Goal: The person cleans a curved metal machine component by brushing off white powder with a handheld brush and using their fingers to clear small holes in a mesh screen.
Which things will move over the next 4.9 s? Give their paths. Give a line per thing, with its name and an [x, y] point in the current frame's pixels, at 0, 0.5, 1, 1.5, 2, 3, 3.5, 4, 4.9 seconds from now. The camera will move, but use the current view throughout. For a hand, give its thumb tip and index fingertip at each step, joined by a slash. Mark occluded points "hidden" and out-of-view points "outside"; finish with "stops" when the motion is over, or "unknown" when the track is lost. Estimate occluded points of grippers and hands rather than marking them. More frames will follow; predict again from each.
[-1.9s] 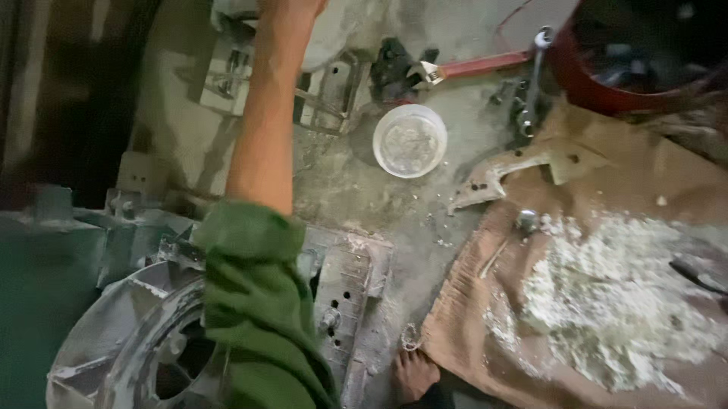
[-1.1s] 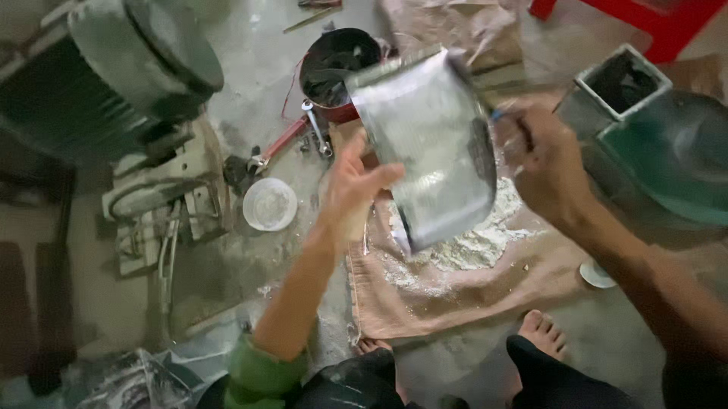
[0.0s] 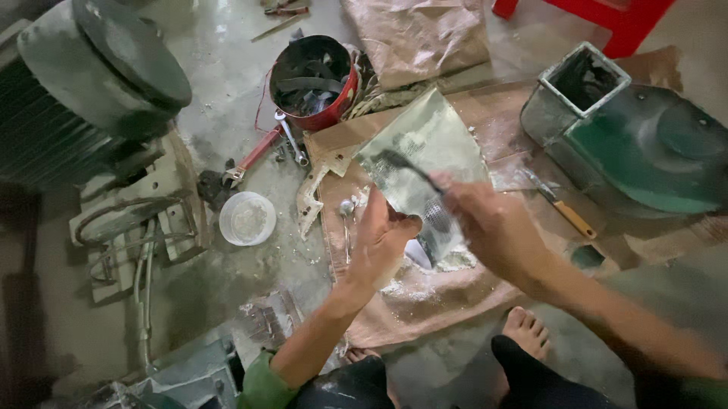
curved metal mesh screen: [427, 170] [418, 205] [415, 207] [408, 193] [394, 174] [371, 167] [386, 183] [369, 173] [355, 172]
black handheld brush: [419, 174] [429, 166] [429, 171] [426, 181] [418, 198] [447, 181] [459, 141] [395, 204] [420, 208]
left hand: [414, 227]/[403, 183] [423, 222]/[393, 177] [423, 220]/[391, 180] [404, 213]/[395, 176] [399, 204]/[384, 181] [375, 191]/[342, 166] [387, 214]/[391, 207] [367, 193]/[381, 188] [352, 196]/[365, 193]
right hand: [461, 208]/[452, 209] [463, 202]/[446, 192] [457, 200]/[438, 195] [459, 211]/[440, 205] [439, 221]/[427, 207] [463, 219]/[456, 208] [446, 167]/[446, 169] [434, 230]/[414, 218] [439, 244]/[430, 232]

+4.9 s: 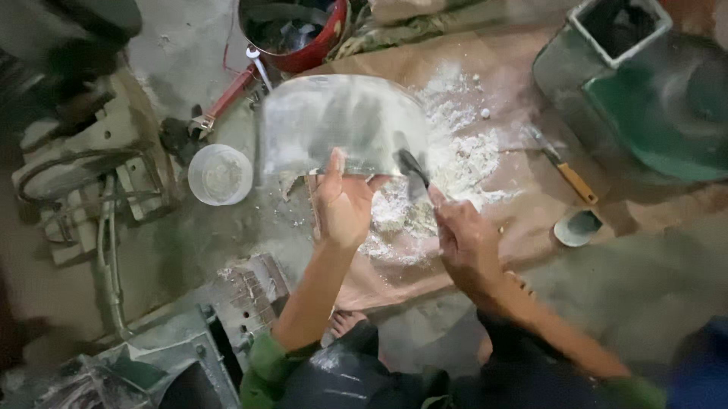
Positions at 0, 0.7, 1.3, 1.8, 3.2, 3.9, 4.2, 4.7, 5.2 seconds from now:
curved metal mesh screen: [344, 127] [360, 135] [352, 132] [393, 156] [381, 152] [375, 146] [385, 146] [374, 138] [355, 138]
black handheld brush: [419, 173] [491, 116] [500, 133] [498, 96] [396, 159] hidden hidden hidden [423, 184]
left hand: [340, 156]/[355, 153] [350, 175]/[373, 190] [340, 171]/[361, 168] [338, 162]/[353, 152] [360, 153]/[333, 164] [331, 143]/[311, 169] [329, 142]/[314, 168] [327, 146]/[312, 171] [319, 133]/[305, 134]
right hand: [439, 214]/[429, 200] [449, 175]/[430, 170] [459, 190]/[448, 171] [442, 137]/[450, 140] [463, 196]/[452, 176] [467, 202]/[472, 205] [476, 198]/[479, 199] [453, 229]/[459, 233] [468, 205]/[461, 198]

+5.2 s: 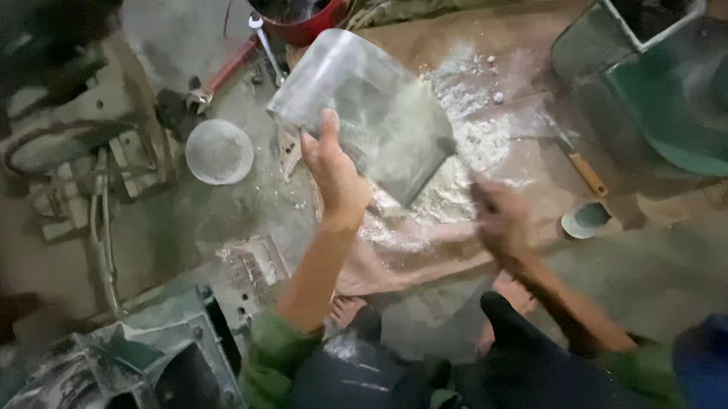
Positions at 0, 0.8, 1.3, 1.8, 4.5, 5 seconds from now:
curved metal mesh screen: [366, 114] [463, 111] [425, 168] [401, 171] [386, 172] [338, 211]
black handheld brush: [457, 157] [534, 207] stops
left hand: [329, 105]/[312, 107] [417, 191]/[421, 168] [406, 166]/[399, 163] [392, 165]/[384, 166] [302, 157]/[330, 137] [282, 199]/[284, 197]
right hand: [476, 192]/[469, 185] [516, 88]/[512, 88] [454, 123]/[444, 118] [404, 164]/[421, 104] [411, 106]/[415, 123] [288, 59]/[300, 59]

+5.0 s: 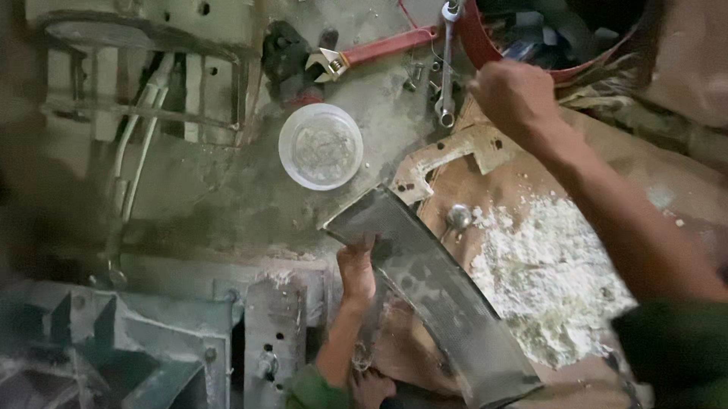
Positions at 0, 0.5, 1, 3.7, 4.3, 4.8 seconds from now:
curved metal mesh screen: [432, 290] [431, 300] [399, 328] [374, 263] stops
thin metal wire: hidden [438, 49] hidden hidden outside [663, 341]
left hand: [372, 239]/[372, 234] [376, 236]/[371, 250] [345, 274]/[364, 264] outside outside [366, 216]/[354, 201]
right hand: [475, 87]/[490, 97] [455, 51]/[463, 66] [516, 99]/[525, 125] unknown

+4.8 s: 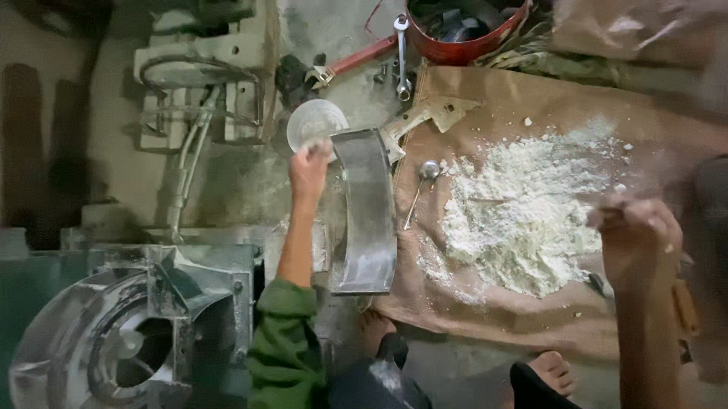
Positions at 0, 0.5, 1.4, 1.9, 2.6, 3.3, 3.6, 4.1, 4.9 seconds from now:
curved metal mesh screen: [367, 211] [374, 220] [524, 225] [578, 273] [550, 241] [491, 287] [478, 306] [474, 295] [667, 313]
left hand: [333, 141]/[332, 145] [352, 168]/[338, 180] [509, 136]/[476, 165] [549, 179]/[515, 217] [482, 140]/[449, 184] [447, 223]/[442, 251] [457, 237]/[447, 261] [446, 230]/[437, 255] [674, 207]/[552, 226]
right hand: [640, 217]/[627, 223] [636, 244]/[631, 257] [696, 202]/[685, 209] [661, 253]/[682, 258] outside [526, 209]/[534, 213] [500, 232]/[509, 234] [529, 229]/[529, 231] outside

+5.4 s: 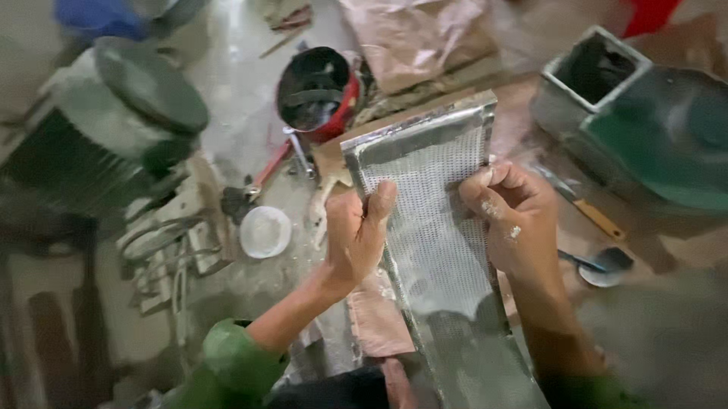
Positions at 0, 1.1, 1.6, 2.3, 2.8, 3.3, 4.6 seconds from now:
curved metal mesh screen: [444, 250] [440, 273] [451, 278] [428, 298] [421, 287] [417, 294] [422, 266]
thin metal wire: hidden hidden hidden hidden [400, 210] [394, 247] [424, 244]
left hand: [388, 185]/[370, 229] [404, 239]/[387, 266] [416, 285]/[418, 236] [381, 226]/[382, 245] [360, 228]/[362, 247] [378, 237]/[377, 263] [387, 245]/[373, 276]
right hand: [462, 183]/[472, 194] [450, 221]/[454, 223] [445, 211]/[450, 211] [453, 215]/[448, 205] [419, 204]/[426, 208] [407, 242]/[413, 245] [445, 254]/[460, 245]

